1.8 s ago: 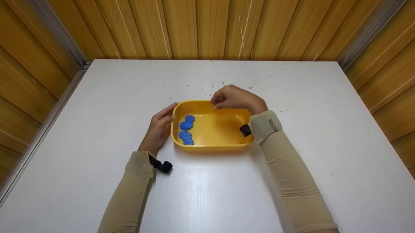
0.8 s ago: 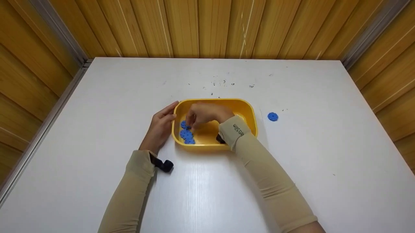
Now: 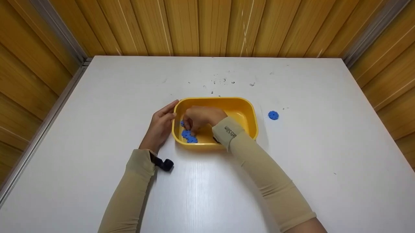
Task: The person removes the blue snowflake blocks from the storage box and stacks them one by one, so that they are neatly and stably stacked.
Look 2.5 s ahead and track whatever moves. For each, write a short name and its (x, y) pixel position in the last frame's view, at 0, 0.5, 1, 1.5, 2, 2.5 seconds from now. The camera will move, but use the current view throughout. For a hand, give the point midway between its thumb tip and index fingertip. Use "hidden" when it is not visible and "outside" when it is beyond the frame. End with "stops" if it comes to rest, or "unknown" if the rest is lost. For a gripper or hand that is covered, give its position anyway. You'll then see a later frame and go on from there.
blue snowflake block: (188, 135) (191, 132) (194, 132) (197, 128) (201, 124) (209, 117)
right hand: (193, 135) (196, 132) (197, 129) (200, 127) (204, 123) (212, 117)

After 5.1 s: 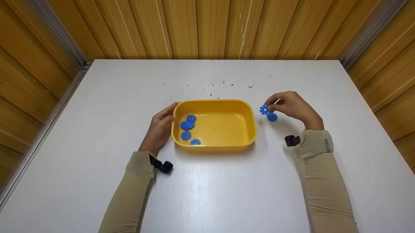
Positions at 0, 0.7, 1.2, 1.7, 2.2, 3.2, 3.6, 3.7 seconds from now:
blue snowflake block: (265, 110) (271, 113) (273, 115) stops
right hand: (270, 109) (277, 112) (279, 114) (278, 115) (277, 115) (270, 104) (259, 99) (255, 99)

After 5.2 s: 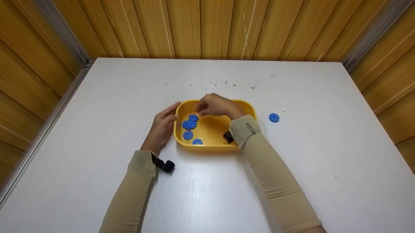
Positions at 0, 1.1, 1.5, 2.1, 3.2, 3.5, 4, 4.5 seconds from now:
blue snowflake block: (194, 118) (194, 121) (195, 123) (198, 126) (208, 120) (213, 116) (222, 112) (235, 109)
right hand: (201, 116) (196, 123) (198, 126) (200, 125) (210, 119) (216, 116) (225, 112) (239, 109)

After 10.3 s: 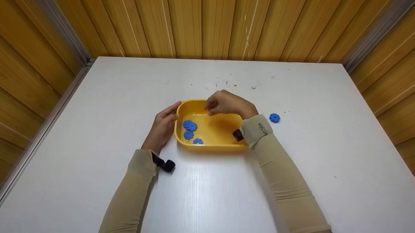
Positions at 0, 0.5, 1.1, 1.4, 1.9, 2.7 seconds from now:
blue snowflake block: (193, 127) (193, 127) (192, 127) (193, 128) (195, 128) (203, 124)
right hand: (211, 115) (200, 122) (196, 126) (196, 128) (198, 127) (206, 124)

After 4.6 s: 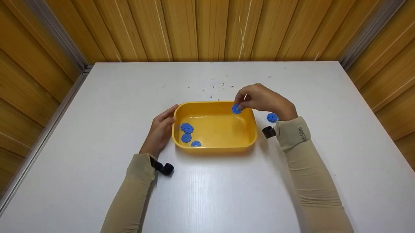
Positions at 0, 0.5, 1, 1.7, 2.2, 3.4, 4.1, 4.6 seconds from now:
blue snowflake block: (237, 109) (249, 108) (259, 107) (268, 113) (273, 114) stops
right hand: (241, 110) (254, 108) (265, 107) (274, 113) (278, 114) (279, 116) (276, 111) (265, 105)

